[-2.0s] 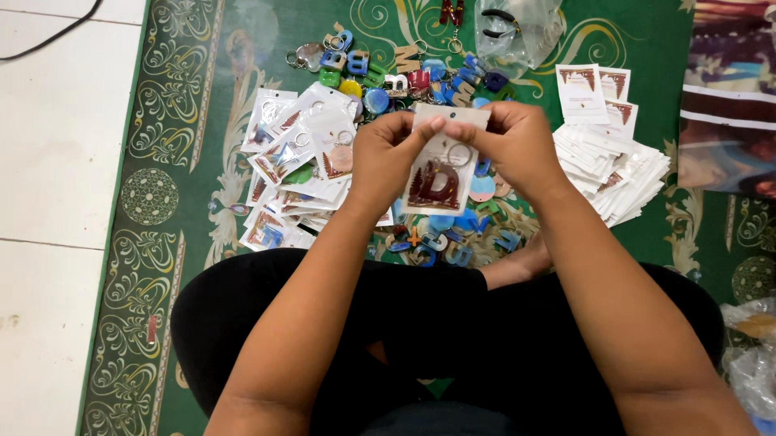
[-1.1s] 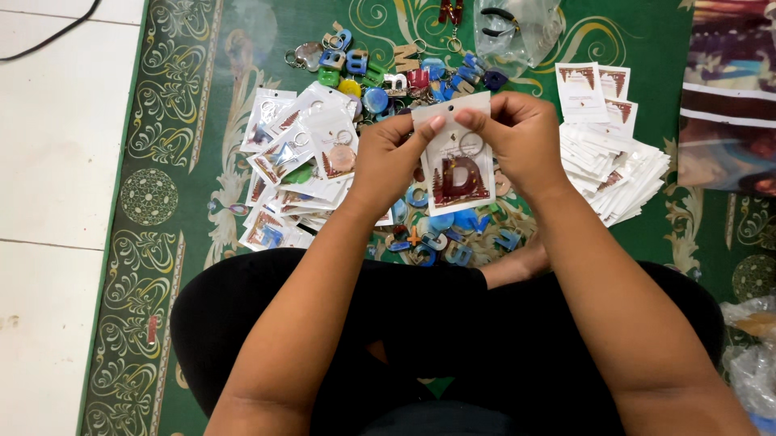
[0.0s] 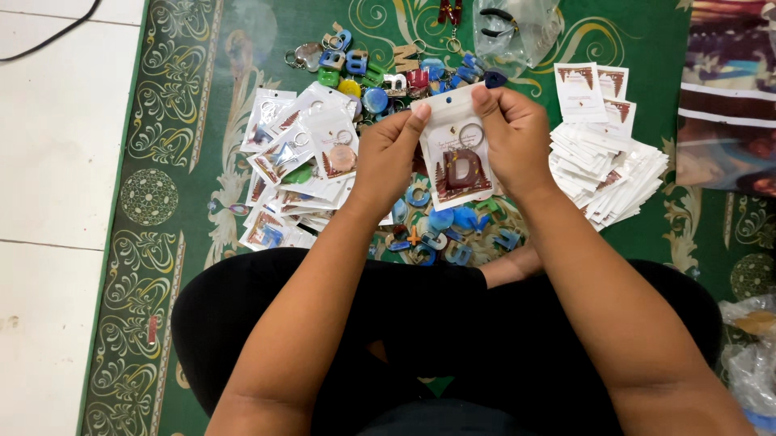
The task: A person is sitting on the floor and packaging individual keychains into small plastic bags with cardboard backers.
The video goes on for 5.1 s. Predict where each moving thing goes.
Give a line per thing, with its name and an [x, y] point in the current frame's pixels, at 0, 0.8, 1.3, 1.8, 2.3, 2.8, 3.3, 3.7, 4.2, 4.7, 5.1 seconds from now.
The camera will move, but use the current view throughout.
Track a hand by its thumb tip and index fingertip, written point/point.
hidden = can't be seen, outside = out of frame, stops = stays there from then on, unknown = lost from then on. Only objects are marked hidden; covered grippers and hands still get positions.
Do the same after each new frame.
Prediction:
plastic bag with dark red letter D keychain: [455, 145] [459, 142] [336, 145] [328, 172] [319, 174] [310, 177] stops
small plastic bag with printed white backer: [580, 92] [580, 92] [580, 92] [564, 91] [586, 40] [390, 108] [416, 118] [418, 158] [428, 178] [451, 213] [483, 236]
left hand: [421, 108]/[434, 126] [421, 110]/[429, 122] [304, 100]/[314, 116] [305, 130]/[308, 141] [367, 117]/[354, 107] [388, 106]/[388, 117] [407, 121]/[396, 130] [446, 158]/[432, 168] [430, 165]/[421, 185] [434, 181]/[418, 203] [458, 199]/[439, 223]
right hand: [479, 84]/[469, 114] [490, 80]/[500, 126] [568, 119]/[572, 107] [553, 124]/[566, 102] [608, 78]/[616, 56] [439, 105]/[445, 95] [457, 123]/[460, 122] [437, 153]/[443, 149] [443, 164]/[447, 159] [448, 192]/[432, 182] [460, 205]/[450, 202]

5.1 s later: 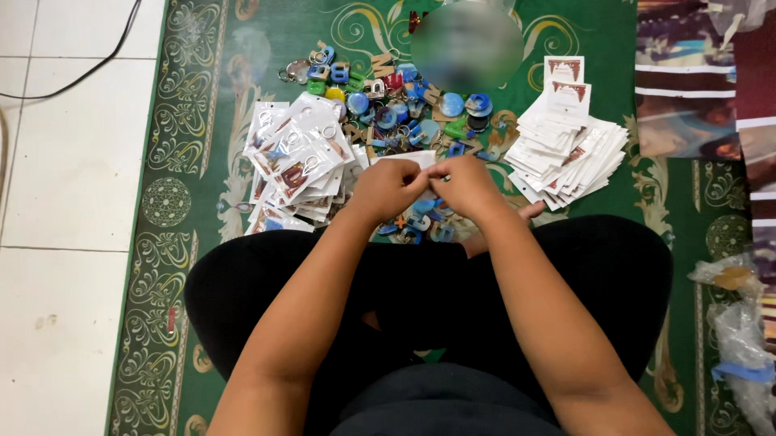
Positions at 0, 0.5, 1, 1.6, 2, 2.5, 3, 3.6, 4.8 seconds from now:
small plastic bag with printed white backer: [410, 163] [431, 181] [429, 178] [404, 151] [400, 153] [402, 151] [393, 151] [387, 148] [407, 149]
round blue resin keychain: [424, 204] [424, 204] [424, 204] [424, 204] [424, 204] [424, 204] [424, 204] [424, 204] [460, 118]
small blue letter keychain: hidden hidden hidden hidden hidden [421, 197] [436, 135] [434, 175] hidden
left hand: [424, 171]/[412, 195] [450, 214]/[439, 143] [440, 203]/[437, 149] [423, 175]/[405, 135] [420, 171]/[396, 130] [422, 168]/[398, 126] [413, 170]/[390, 128] [409, 165]/[383, 123] [425, 177]/[408, 126]
right hand: [429, 178]/[422, 178] [443, 196]/[441, 180] [437, 182]/[428, 174] [441, 135]/[440, 127] [411, 202]/[424, 188] [413, 195]/[423, 191] [442, 119]/[440, 119] [433, 176]/[433, 162] [461, 116]/[459, 125]

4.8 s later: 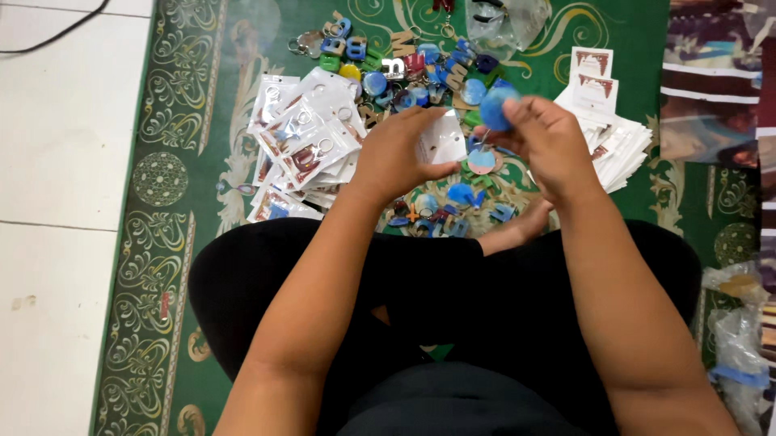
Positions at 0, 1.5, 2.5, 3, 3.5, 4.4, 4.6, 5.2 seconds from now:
small plastic bag with printed white backer: [440, 139] [448, 136] [445, 132] [449, 135] [422, 108] [447, 133] [451, 136] [459, 144]
round blue resin keychain: [498, 109] [521, 98] [521, 89] [530, 87] [541, 78] [469, 126] [466, 132] [452, 149]
left hand: [458, 171]/[443, 114] [466, 169]/[450, 103] [464, 165]/[447, 101] [465, 167]/[450, 104] [442, 134]/[418, 73] [460, 161]/[450, 104] [465, 166]/[457, 109] [470, 173]/[464, 113]
right hand: [503, 107]/[499, 116] [514, 74]/[507, 90] [539, 76]/[495, 79] [537, 60]/[514, 78] [553, 73]/[526, 69] [473, 131]/[472, 112] [468, 133]/[472, 126] [474, 141]/[470, 136]

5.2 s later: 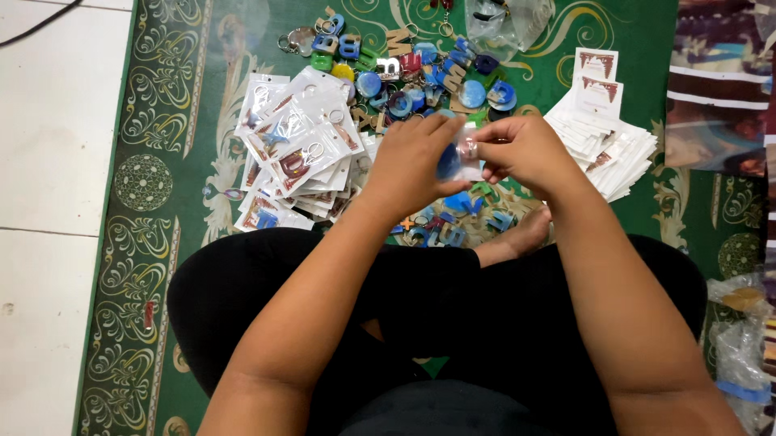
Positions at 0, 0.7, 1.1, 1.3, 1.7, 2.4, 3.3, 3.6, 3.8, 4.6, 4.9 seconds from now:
small plastic bag with printed white backer: [456, 153] [455, 142] [451, 123] [458, 126] [461, 127] [447, 98] [461, 150] [457, 147] [456, 142] [456, 136] [457, 134]
round blue resin keychain: [449, 159] [439, 147] [440, 124] [436, 127] [437, 128] [423, 111] [455, 175] [451, 171] [449, 169] [452, 163] [453, 161]
left hand: [467, 184]/[462, 121] [476, 179]/[466, 96] [407, 93]/[408, 93] [415, 95]/[425, 97] [417, 102]/[429, 102] [430, 108]/[429, 97] [461, 116]/[459, 113] [456, 110]/[455, 112] [445, 104]/[447, 105] [437, 98]/[439, 100] [436, 97]/[440, 99]
right hand: [472, 150]/[468, 144] [479, 144]/[464, 140] [505, 126]/[472, 112] [511, 125]/[471, 111] [522, 126]/[469, 110] [532, 86]/[521, 74] [460, 117]/[468, 117] [464, 118]/[474, 118] [473, 106]/[475, 113] [479, 95]/[487, 107] [480, 91]/[488, 109]

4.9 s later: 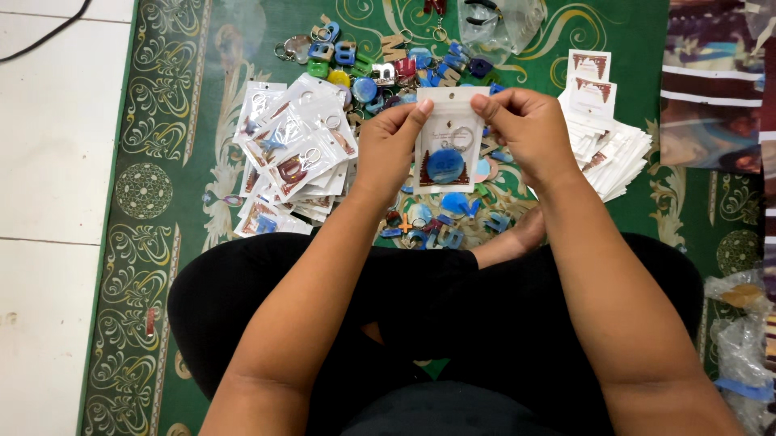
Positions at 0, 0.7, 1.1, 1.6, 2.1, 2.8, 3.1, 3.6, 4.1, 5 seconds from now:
small plastic bag with printed white backer: [449, 139] [334, 119] [323, 129] [323, 134] [322, 139] [285, 146] stops
round blue resin keychain: [445, 166] hidden hidden hidden hidden [276, 141] stops
small plastic bag with printed white backer: [592, 103] [592, 103] [591, 103] [590, 102] [609, 94] [471, 135] [439, 129] [461, 115] [442, 122] [437, 124]
left hand: [429, 103]/[433, 105] [308, 81]/[323, 94] [293, 104]/[300, 118] [304, 102]/[293, 95] [308, 102]/[299, 94] [420, 118]/[405, 104] [405, 118]/[405, 102] [443, 129]/[439, 128] [448, 130]/[439, 153] [455, 158]/[428, 114]
right hand: [472, 96]/[481, 113] [502, 92]/[500, 106] [562, 77]/[557, 88] [593, 107]/[644, 131] [604, 112]/[621, 118] [505, 138]/[510, 117] [491, 130]/[490, 123] [471, 125]/[477, 119] [447, 147]/[450, 137] [453, 125]/[464, 114]

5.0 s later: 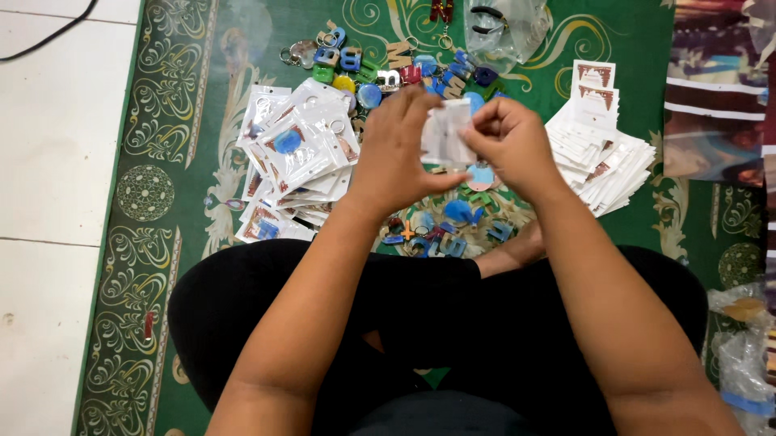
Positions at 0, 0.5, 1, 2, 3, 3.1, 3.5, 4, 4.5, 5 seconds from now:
small plastic bag with printed white backer: [446, 133] [450, 139] [450, 148] [407, 104] [401, 103] [396, 100] [363, 81] [378, 91] [451, 173] [432, 158]
blue and tan letter keychain: hidden hidden hidden hidden hidden [423, 151] [443, 138] [469, 145] [476, 127] [465, 150]
left hand: [463, 167]/[437, 122] [451, 178]/[448, 106] [449, 180]/[453, 115] [425, 134]/[388, 73] [419, 132]/[379, 71] [412, 128]/[374, 71] [386, 109]/[334, 58] [397, 115]/[351, 68] [462, 186]/[469, 155] [451, 151]/[458, 141]
right hand: [460, 132]/[471, 122] [470, 137]/[478, 124] [480, 149]/[455, 150] [437, 156]/[436, 159] [412, 156]/[422, 164] [421, 145]/[422, 152] [462, 117]/[452, 118] [487, 116]/[489, 122] [502, 85]/[496, 90] [476, 92]/[470, 102]

